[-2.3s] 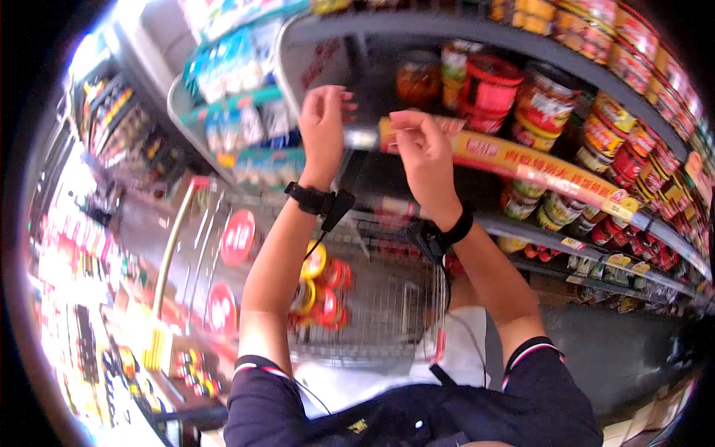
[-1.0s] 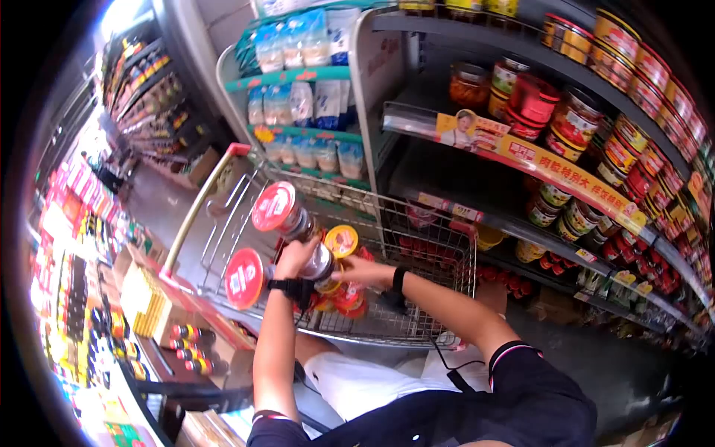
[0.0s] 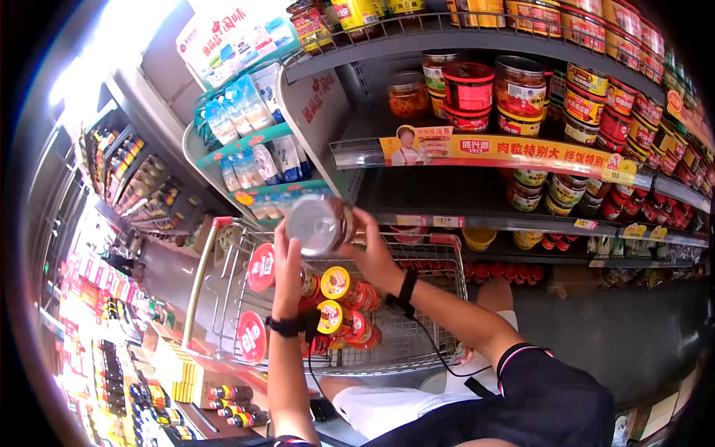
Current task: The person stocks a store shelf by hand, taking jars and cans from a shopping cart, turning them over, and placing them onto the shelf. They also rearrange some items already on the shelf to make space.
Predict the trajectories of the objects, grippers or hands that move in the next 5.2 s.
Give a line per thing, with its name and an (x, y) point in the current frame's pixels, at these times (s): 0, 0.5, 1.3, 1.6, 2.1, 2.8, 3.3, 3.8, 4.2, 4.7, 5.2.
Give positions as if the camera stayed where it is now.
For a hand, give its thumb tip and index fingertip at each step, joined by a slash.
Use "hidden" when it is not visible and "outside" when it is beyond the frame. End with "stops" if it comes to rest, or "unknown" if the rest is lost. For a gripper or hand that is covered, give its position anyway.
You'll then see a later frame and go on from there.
clear-lidded dark sauce jar: (324, 225) (387, 91) (410, 98) (415, 107) stops
yellow-lidded sauce tub: (336, 283) (336, 283) (336, 283) (336, 283) (336, 282) (339, 279) (338, 282) (351, 279) (353, 279) (353, 261) (369, 199)
left hand: (298, 239)/(292, 220) (398, 107)/(377, 93) (417, 114)/(401, 106) (368, 161)/(363, 155) (330, 271)/(329, 274) (347, 279)/(332, 273) (339, 277)/(326, 284) (343, 282)/(340, 283) (343, 275)/(339, 280) (340, 259)/(338, 264) (361, 201)/(358, 195)
right hand: (340, 250)/(355, 209) (409, 107)/(421, 80) (422, 114)/(426, 99) (408, 175)/(402, 170) (348, 278)/(346, 277) (357, 287)/(363, 279) (345, 290)/(347, 280) (352, 283)/(352, 276) (350, 280)/(350, 276) (349, 260)/(350, 258) (379, 201)/(378, 199)

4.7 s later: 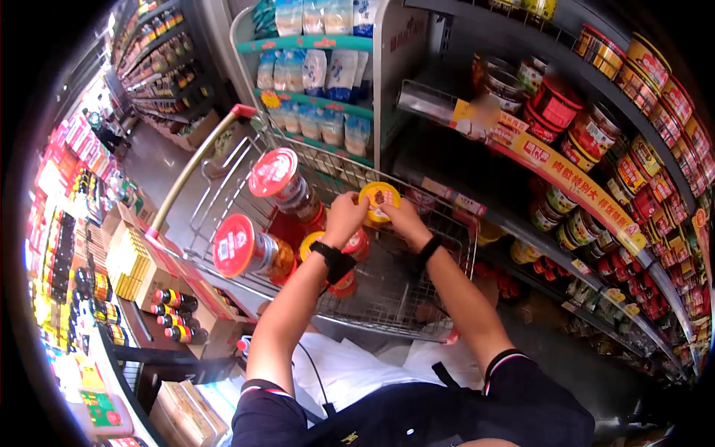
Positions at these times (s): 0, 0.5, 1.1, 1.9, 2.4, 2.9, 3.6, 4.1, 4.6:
yellow-lidded sauce tub: (380, 202) (428, 148) (437, 143) (434, 134) stops
yellow-lidded sauce tub: (313, 247) (313, 247) (313, 247) (313, 247) (324, 250) (339, 248) (349, 238) (352, 232) (355, 227)
left hand: (367, 195)/(359, 199) (418, 147)/(410, 140) (428, 143)/(429, 132) (368, 186)/(373, 192) (322, 240)/(315, 238) (339, 234)/(324, 236) (346, 233)/(333, 235) (347, 220)/(337, 232) (344, 213)/(343, 218)
right hand: (377, 200)/(376, 198) (439, 155)/(434, 153) (444, 145)/(439, 137) (434, 164)/(429, 158) (354, 248)/(352, 248) (351, 254)/(347, 251) (360, 234)/(361, 232) (360, 228)/(359, 232) (367, 223)/(361, 229)

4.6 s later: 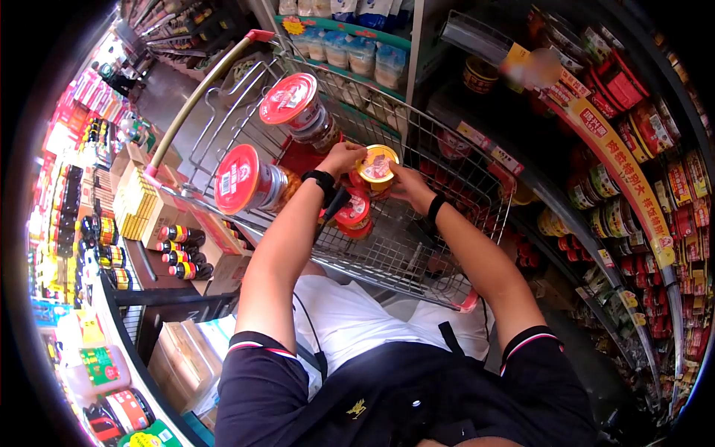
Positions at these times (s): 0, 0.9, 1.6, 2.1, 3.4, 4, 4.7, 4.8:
yellow-lidded sauce tub: (378, 165) (399, 124) (489, 75) (487, 85) (485, 66) stops
red-lidded sauce tub: (352, 209) (352, 209) (352, 209) (352, 209) (354, 209) (359, 211) (382, 194) (386, 179)
left hand: (366, 148)/(364, 154) (386, 111)/(374, 121) (489, 82)/(488, 66) (484, 65)/(474, 58) (356, 190)/(353, 188) (366, 209)/(354, 204) (397, 177)/(376, 177) (400, 162)/(376, 163)
right hand: (392, 162)/(384, 168) (412, 133)/(426, 121) (497, 88)/(494, 78) (498, 83)/(497, 76) (369, 217)/(370, 215) (367, 213)/(366, 216) (388, 192)/(396, 201) (395, 177)/(403, 186)

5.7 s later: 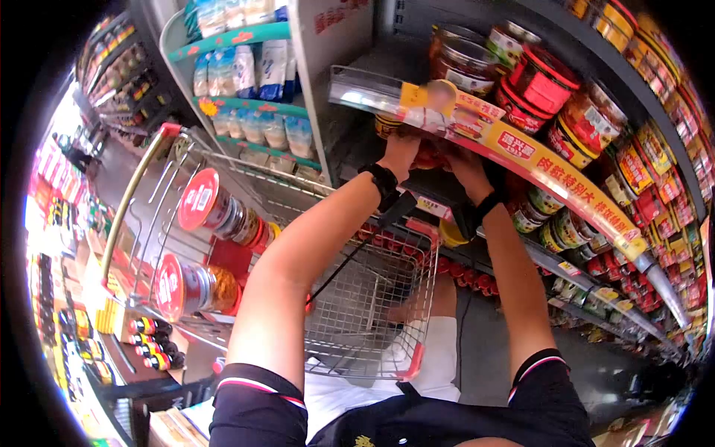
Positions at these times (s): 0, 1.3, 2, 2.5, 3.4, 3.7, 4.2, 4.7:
red-lidded sauce tub: (429, 154) (423, 135) stops
red-lidded sauce tub: hidden hidden (298, 252) (297, 260) (322, 217) (317, 199) (317, 190) (325, 194)
left hand: (426, 146)/(431, 127) (415, 164)/(419, 157) (289, 252)/(289, 253) (301, 255)/(300, 258) (320, 236)/(297, 227) (320, 235)/(288, 203) (305, 229)/(277, 190) (302, 236)/(280, 187)
right hand: (442, 146)/(443, 138) (435, 145)/(437, 134) (305, 262)/(302, 261) (291, 276)/(288, 265) (337, 210)/(341, 206) (329, 215)/(338, 199) (307, 235)/(341, 184) (308, 240)/(353, 187)

